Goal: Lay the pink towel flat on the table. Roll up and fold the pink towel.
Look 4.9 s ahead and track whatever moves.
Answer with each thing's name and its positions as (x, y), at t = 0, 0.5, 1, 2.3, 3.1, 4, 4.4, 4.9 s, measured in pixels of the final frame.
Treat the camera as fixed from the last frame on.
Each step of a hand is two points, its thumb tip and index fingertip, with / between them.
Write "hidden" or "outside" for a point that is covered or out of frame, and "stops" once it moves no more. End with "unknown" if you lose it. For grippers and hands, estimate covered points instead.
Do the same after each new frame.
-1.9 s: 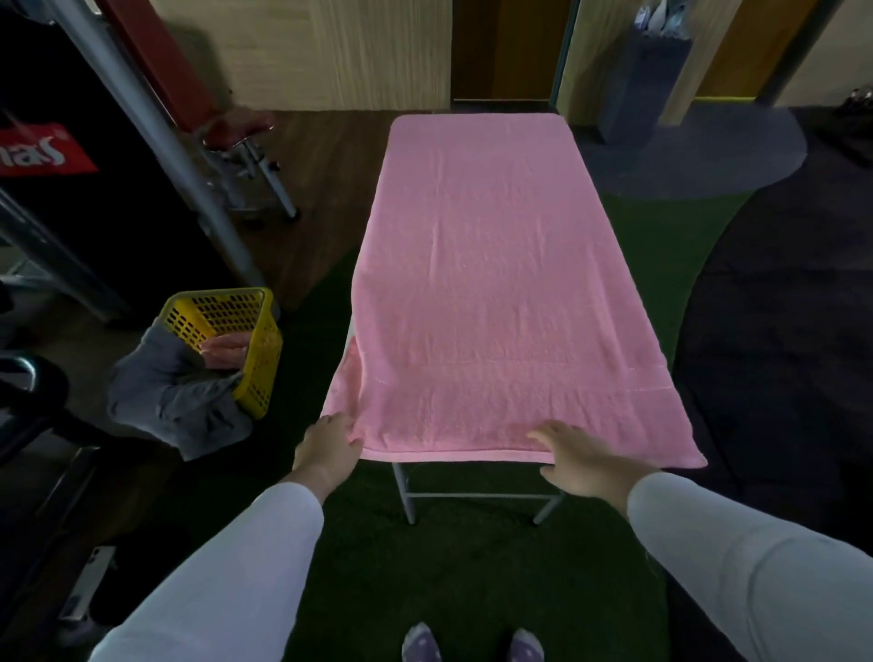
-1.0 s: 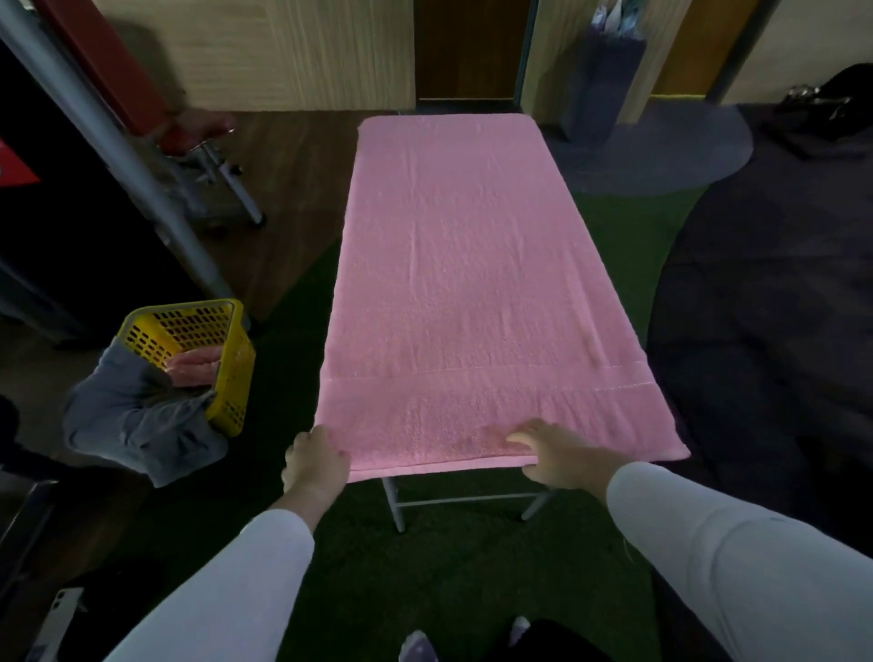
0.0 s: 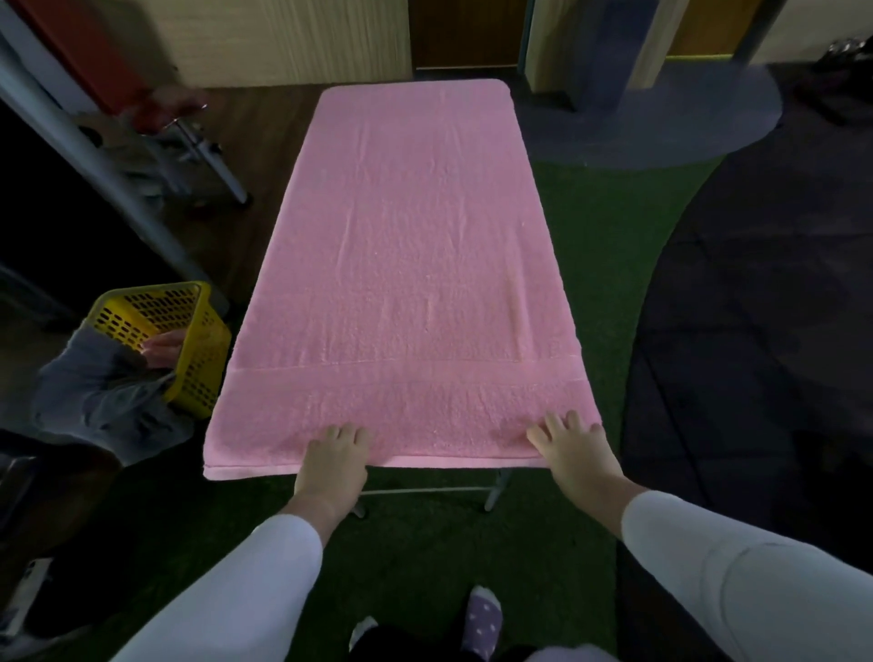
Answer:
pink towel: (409, 270) (419, 267) (431, 270) (391, 257) (375, 257) (394, 251) (403, 249) (408, 250)
left hand: (364, 463)/(369, 441) (473, 478)/(478, 443) (450, 432)/(445, 439) (198, 445)/(214, 432) (275, 456)/(291, 434) (359, 443)/(378, 410) (382, 422)/(403, 407) (378, 431)/(397, 405)
right hand: (564, 467)/(535, 426) (555, 447)/(573, 457) (609, 434)/(605, 435) (462, 457)/(459, 428) (498, 455)/(494, 434) (514, 425)/(509, 412) (597, 423)/(581, 413) (557, 385)/(559, 377)

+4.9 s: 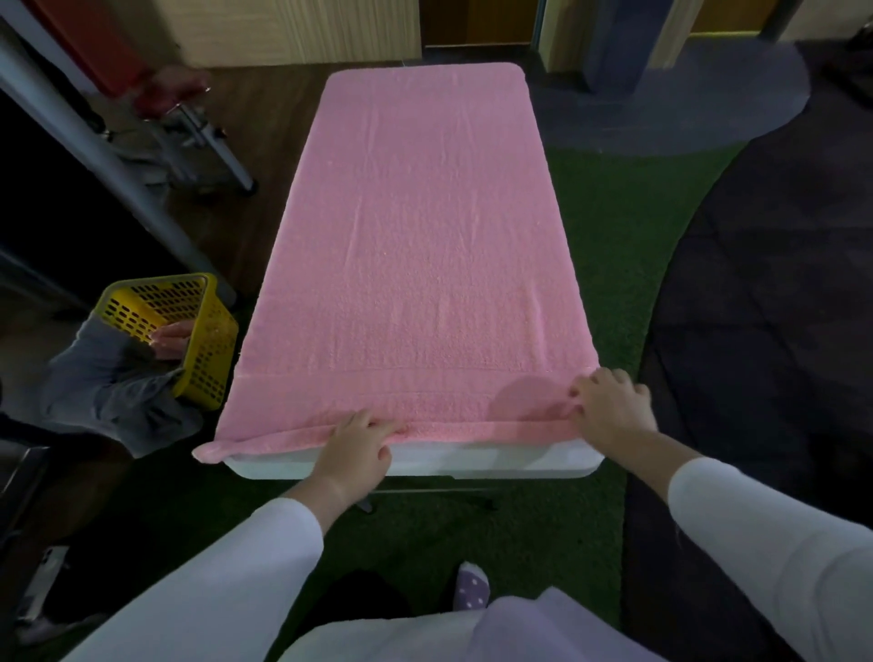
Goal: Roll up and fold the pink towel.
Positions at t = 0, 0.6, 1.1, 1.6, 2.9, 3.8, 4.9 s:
pink towel: (420, 257) (410, 254) (399, 255) (397, 245) (414, 225) (410, 213) (410, 208)
left hand: (388, 445)/(407, 417) (213, 440)/(230, 430) (276, 429)/(284, 398) (270, 402)/(279, 386) (312, 385)/(324, 368) (300, 366)/(306, 349) (311, 343)/(317, 326)
right hand: (573, 400)/(575, 390) (447, 445)/(437, 426) (475, 446)/(473, 419) (562, 403)/(558, 369) (527, 363)/(526, 365) (527, 393)/(524, 367) (522, 359)/(519, 342)

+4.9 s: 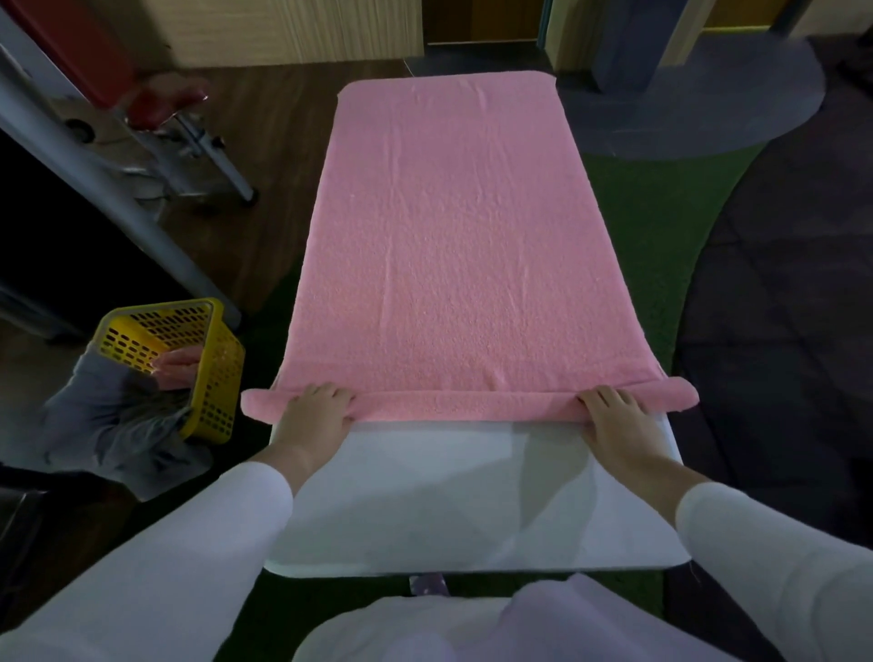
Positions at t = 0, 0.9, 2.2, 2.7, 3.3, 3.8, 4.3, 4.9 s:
pink towel: (460, 255) (458, 246) (458, 243) (458, 249) (461, 259) (462, 258) (459, 286) (464, 294)
left hand: (351, 413)/(355, 390) (370, 398)/(366, 389) (379, 392)/(376, 383) (374, 396)/(379, 368) (379, 409)/(383, 373) (396, 383)/(387, 360) (380, 389)/(372, 379) (383, 399)/(375, 391)
right hand: (592, 428)/(585, 406) (583, 384)/(588, 392) (577, 387)/(576, 390) (587, 390)/(580, 368) (584, 399)/(577, 372) (571, 374)/(567, 359) (580, 386)/(582, 385) (580, 389)/(576, 382)

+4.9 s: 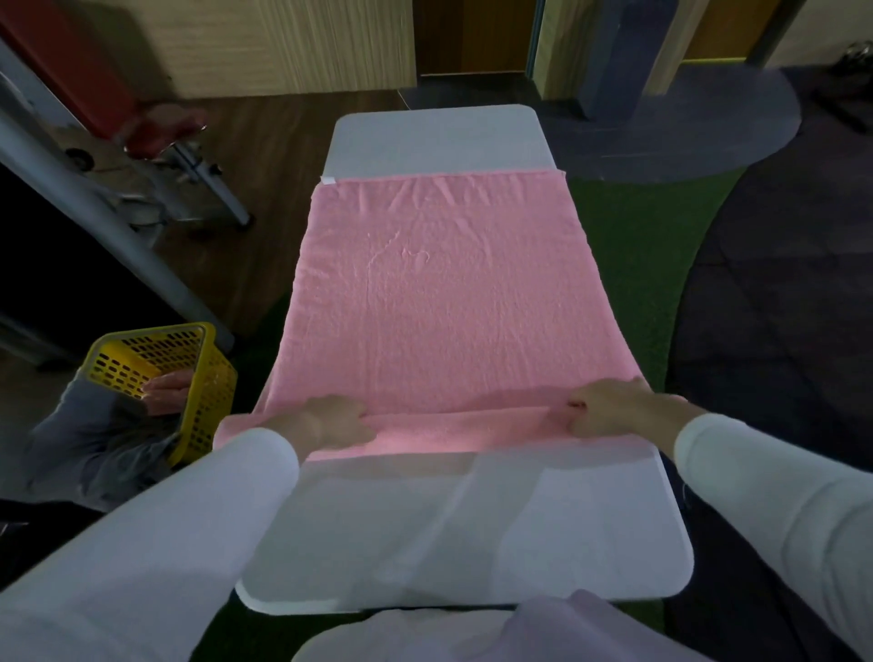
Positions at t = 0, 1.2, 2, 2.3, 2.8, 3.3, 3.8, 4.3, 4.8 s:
pink towel: (450, 321) (451, 332) (449, 365) (449, 352) (453, 364) (449, 397) (449, 388) (448, 383) (446, 362)
left hand: (370, 427)/(362, 418) (374, 428)/(372, 403) (360, 426)/(372, 404) (400, 427)/(385, 387) (380, 383)/(374, 366) (380, 423)/(370, 409) (378, 430)/(374, 396) (379, 407)/(370, 378) (339, 373)/(338, 351)
right hand: (566, 415)/(563, 407) (575, 431)/(564, 407) (588, 432)/(568, 409) (561, 420)/(566, 378) (570, 381)/(570, 371) (572, 438)/(564, 414) (564, 426)/(563, 394) (557, 414)/(562, 371) (564, 353)/(568, 320)

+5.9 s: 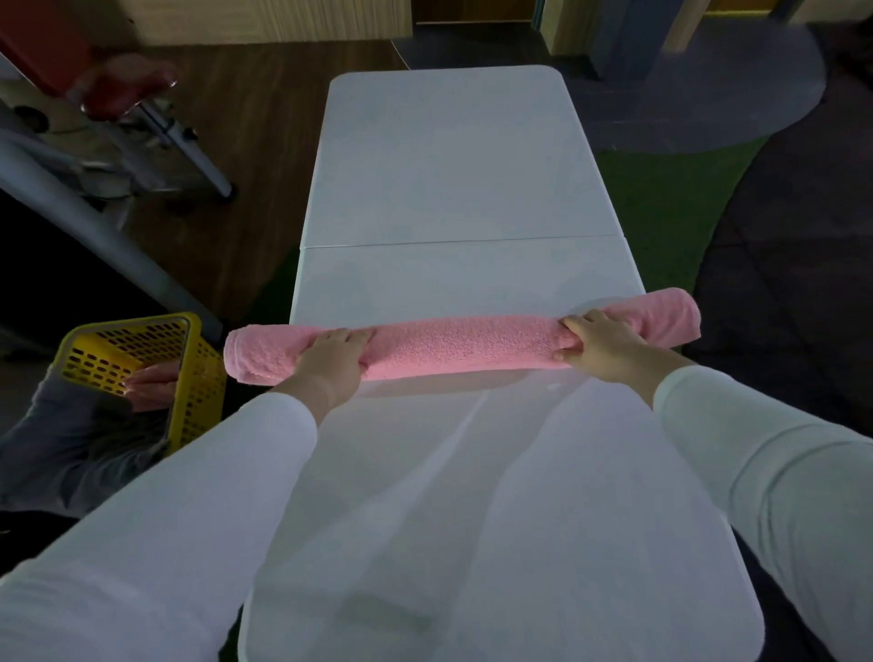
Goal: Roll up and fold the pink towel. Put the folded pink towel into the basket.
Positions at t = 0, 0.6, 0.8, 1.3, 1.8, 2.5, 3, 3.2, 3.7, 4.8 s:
pink towel: (464, 345) (499, 554) (510, 573) (510, 572) (451, 566) (467, 514) (474, 541) (441, 571) (60, 659) outside
left hand: (360, 362)/(368, 326) (408, 504)/(440, 466) (441, 525)/(467, 477) (372, 513)/(388, 442) (350, 569)/(351, 474) (440, 558)/(388, 474) (402, 608)/(400, 498) (388, 626)/(359, 530) outside outside
right hand: (555, 350)/(564, 323) (574, 516)/(540, 461) (578, 519)/(544, 438) (554, 469)/(547, 382) (439, 524)/(385, 467) (511, 524)/(491, 439) (581, 561)/(502, 447) (543, 571)/(474, 469) (200, 619)/(125, 527) outside

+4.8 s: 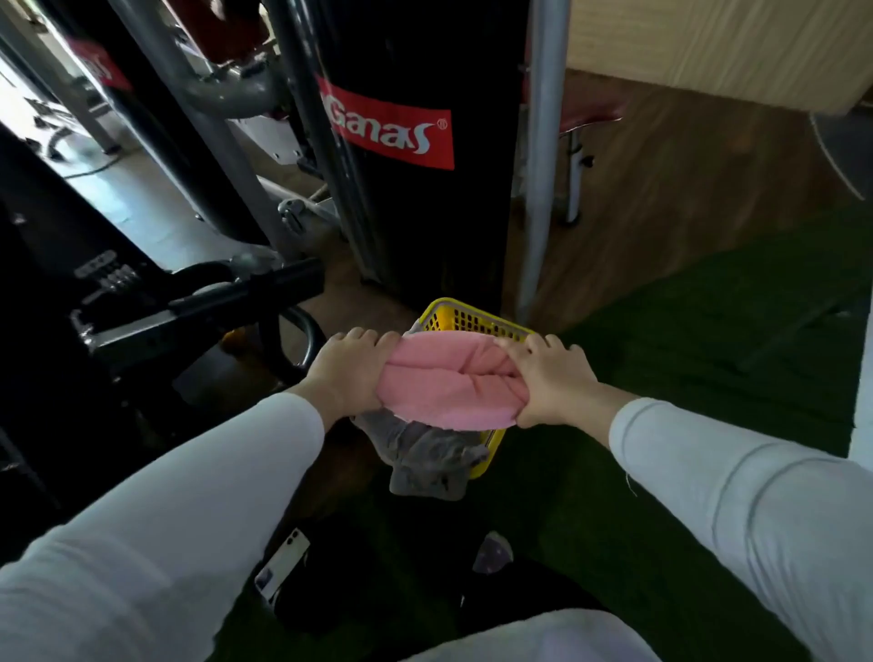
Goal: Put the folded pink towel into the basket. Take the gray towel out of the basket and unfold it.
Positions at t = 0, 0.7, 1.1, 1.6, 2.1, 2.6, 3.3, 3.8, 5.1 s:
pink towel: (450, 379) (457, 262) (458, 304) (466, 349) (469, 356) (465, 350) (448, 346) stops
gray towel: (434, 457) (434, 457) (434, 457) (434, 457) (434, 457) (434, 457) (440, 438) (445, 443) (505, 258)
left hand: (398, 404)/(398, 340) (414, 281)/(427, 248) (429, 314)/(440, 290) (441, 357)/(450, 335) (445, 361)/(457, 339) (448, 355)/(454, 342) (427, 438)/(426, 430) (427, 441)/(426, 436) (505, 140)/(507, 142)
right hand: (509, 425)/(498, 333) (493, 312)/(507, 250) (485, 340)/(502, 302) (490, 375)/(501, 347) (492, 382)/(503, 357) (493, 369)/(499, 360) (450, 446)/(456, 441) (463, 448)/(458, 447) (562, 157)/(558, 160)

